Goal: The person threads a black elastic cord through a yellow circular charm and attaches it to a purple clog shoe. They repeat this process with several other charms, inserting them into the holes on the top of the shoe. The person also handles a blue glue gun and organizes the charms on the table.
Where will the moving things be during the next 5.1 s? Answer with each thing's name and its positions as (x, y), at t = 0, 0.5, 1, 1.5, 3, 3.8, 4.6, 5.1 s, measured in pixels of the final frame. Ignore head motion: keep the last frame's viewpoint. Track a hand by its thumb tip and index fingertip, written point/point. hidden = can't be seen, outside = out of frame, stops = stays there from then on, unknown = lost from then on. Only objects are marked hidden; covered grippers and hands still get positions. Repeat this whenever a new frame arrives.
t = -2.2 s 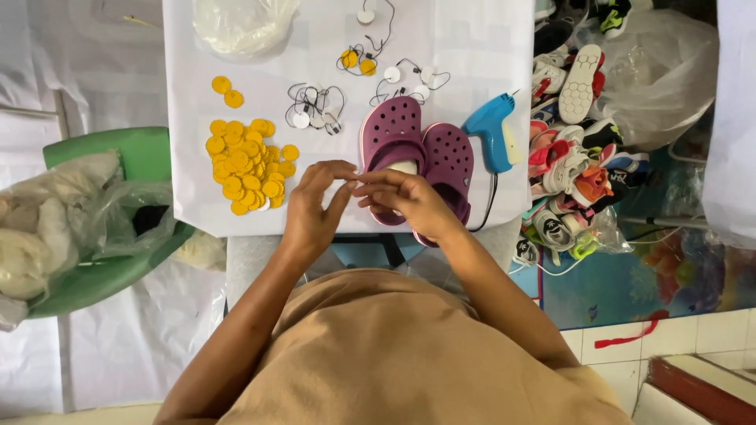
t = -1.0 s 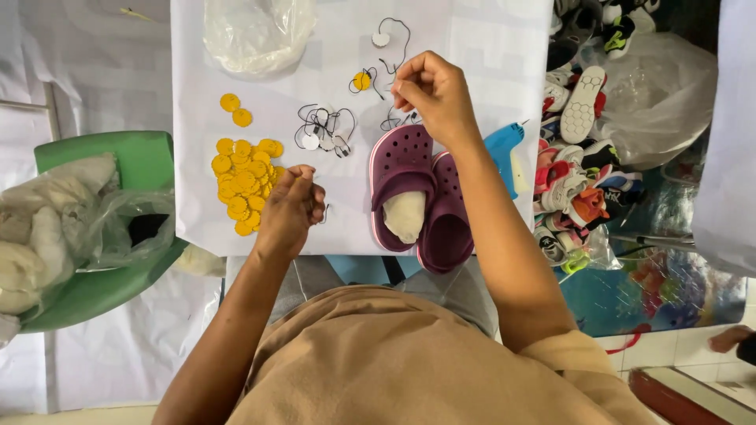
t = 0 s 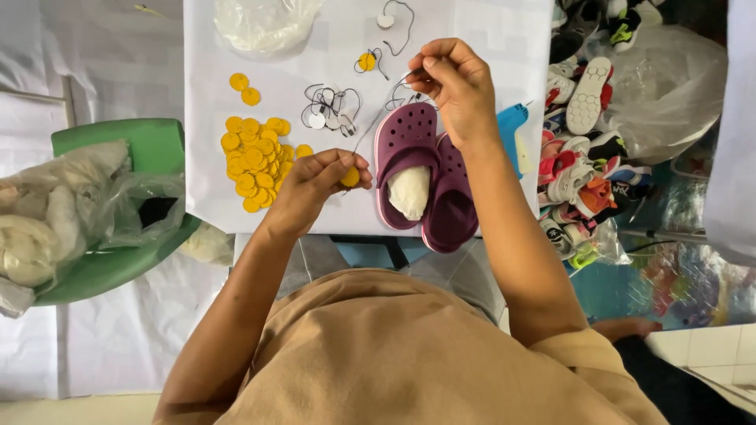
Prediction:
yellow and white round tag with black cord: (350, 177) (311, 155) (316, 158) hidden (340, 198) hidden hidden hidden
yellow and white round tag with black cord: (367, 61) (367, 61) (367, 61) (367, 61) (367, 61) (367, 61) (352, 70) (339, 152)
left hand: (346, 156)/(362, 167) (310, 158)/(325, 140) (320, 174)/(326, 144) (316, 164)/(305, 139) (334, 203)/(333, 147) (322, 197)/(334, 194) (315, 170)/(333, 164) (334, 169)/(354, 174)
right hand: (428, 60)/(427, 52) (335, 156)/(334, 147) (335, 176)/(333, 179) (321, 223)/(326, 230) (347, 208)/(344, 186) (372, 96)/(368, 88) (362, 80)/(368, 85) (356, 157)/(355, 163)

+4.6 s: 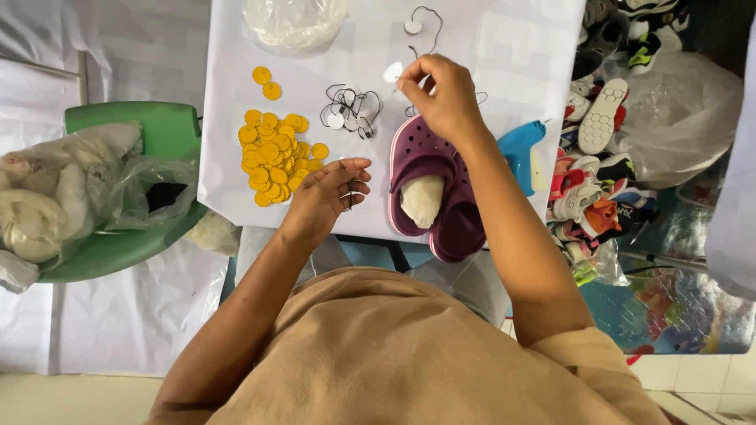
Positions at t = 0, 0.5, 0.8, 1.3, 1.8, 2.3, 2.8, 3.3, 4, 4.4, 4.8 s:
yellow and white round tag with black cord: (393, 73) (386, 159) (370, 170) hidden hidden hidden hidden hidden hidden hidden hidden
yellow and white round tag with black cord: (431, 84) (431, 84) (431, 84) (431, 84) (431, 84) (428, 85) (433, 85) (393, 147) (381, 174) (383, 169) (392, 167)
left hand: (349, 170)/(366, 164) (371, 171)/(387, 176) (368, 172)/(376, 193) (331, 144)/(347, 154) (354, 191)/(350, 146) (347, 177)/(364, 149) (347, 177)/(356, 138) (370, 173)/(353, 115) (380, 191)/(366, 144) (372, 184)/(379, 152) (364, 183)/(374, 145)
right hand: (402, 84)/(407, 89) (399, 162)/(398, 168) (381, 208)/(381, 210) (369, 272)/(371, 274) (426, 142)/(419, 136) (432, 99)/(425, 85) (437, 94)/(433, 84) (395, 155)/(392, 144) (378, 182)/(379, 170) (384, 175)/(386, 165) (392, 171)/(394, 159)

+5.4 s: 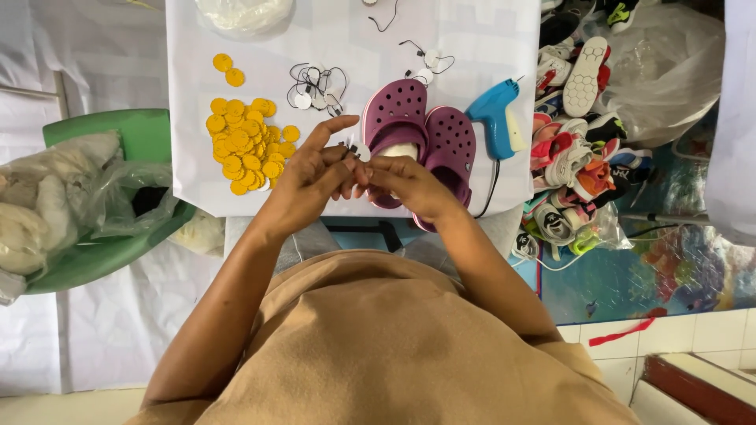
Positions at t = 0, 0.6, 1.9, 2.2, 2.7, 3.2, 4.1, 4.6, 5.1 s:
yellow and white round tag with black cord: (374, 139) (378, 139) (374, 167) (370, 164) (368, 154) (359, 162) (353, 150) (362, 146) (363, 146)
left hand: (344, 163)/(358, 121) (347, 178)/(364, 125) (371, 167)/(367, 143) (370, 166)/(368, 148) (362, 155)/(360, 156) (356, 161)/(348, 170) (343, 149)/(348, 148) (358, 152)/(357, 139) (350, 151)/(356, 145)
right hand: (365, 173)/(360, 180) (389, 154)/(375, 135) (374, 162)/(372, 145) (375, 155)/(373, 140) (386, 150)/(389, 139) (549, 84)/(563, 83) (360, 173)/(370, 198) (388, 152)/(392, 181) (360, 184)/(380, 212)

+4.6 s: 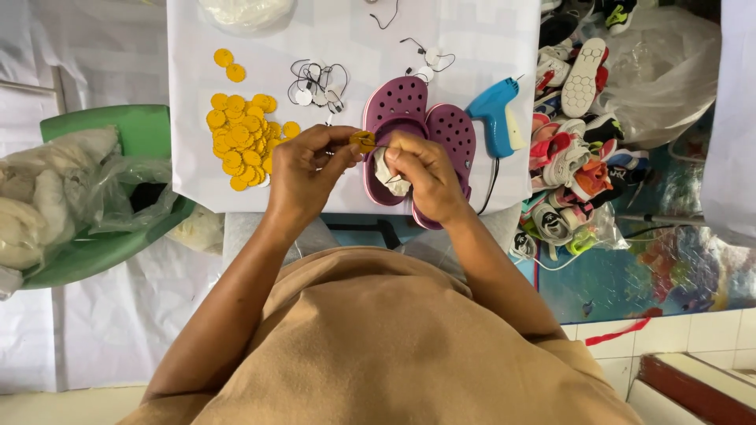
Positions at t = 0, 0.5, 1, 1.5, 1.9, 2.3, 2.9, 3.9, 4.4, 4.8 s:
yellow and white round tag with black cord: (363, 142) (363, 142) (367, 140) (371, 139) (377, 150) (375, 157) (373, 152) (376, 157) (344, 151) (307, 83)
left hand: (357, 149)/(357, 136) (349, 148)/(356, 142) (359, 147)/(363, 134) (358, 144)/(365, 134) (358, 154)/(369, 151) (365, 156)/(371, 150) (369, 158)/(369, 144) (370, 165)/(368, 142) (337, 148)/(347, 136) (305, 94)/(313, 70)
right hand: (387, 149)/(391, 178) (360, 181)/(380, 209) (373, 166)/(390, 195) (377, 165)/(386, 193) (368, 181)/(390, 211) (409, 152)/(410, 182) (387, 154)/(381, 145) (443, 105)/(436, 109) (445, 106)/(440, 110) (404, 154)/(396, 139)

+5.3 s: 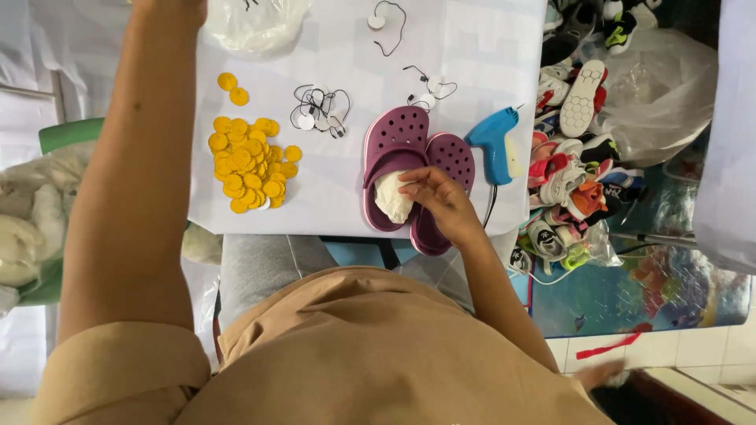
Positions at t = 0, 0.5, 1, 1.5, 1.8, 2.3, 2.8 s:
white round tag with black cord: (435, 85) (435, 85) (435, 85) (435, 85) (435, 85) (453, 74) (374, 168)
right hand: (410, 191)/(404, 178) (418, 177)/(412, 166) (419, 181)/(412, 170) (420, 174)/(416, 163) (451, 105)/(452, 99) (448, 79)/(451, 84) (377, 171)/(374, 171)

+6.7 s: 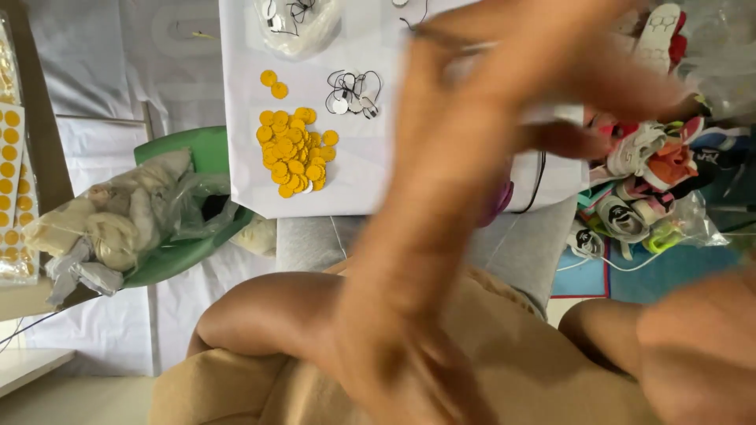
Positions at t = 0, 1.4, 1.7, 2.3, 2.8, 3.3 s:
white round tag with black cord: hidden (369, 148) (357, 135) (351, 147) (340, 114) (335, 75)
white round tag with black cord: (440, 76) (440, 76) (440, 76) (444, 69) (396, 53) hidden
white round tag with black cord: (400, 2) (400, 2) (409, 19) (439, 49) (393, 19) hidden
left hand: outside/(461, 46) (363, 156)/(364, 127) (353, 147)/(357, 111) (353, 148)/(363, 134) (370, 139)/(350, 92) (333, 85)/(347, 63)
right hand: (623, 392)/(580, 356) (414, 23)/outside (422, 34)/(416, 31) (449, 93)/(445, 78) (405, 70)/(402, 61) (404, 103)/(399, 75)

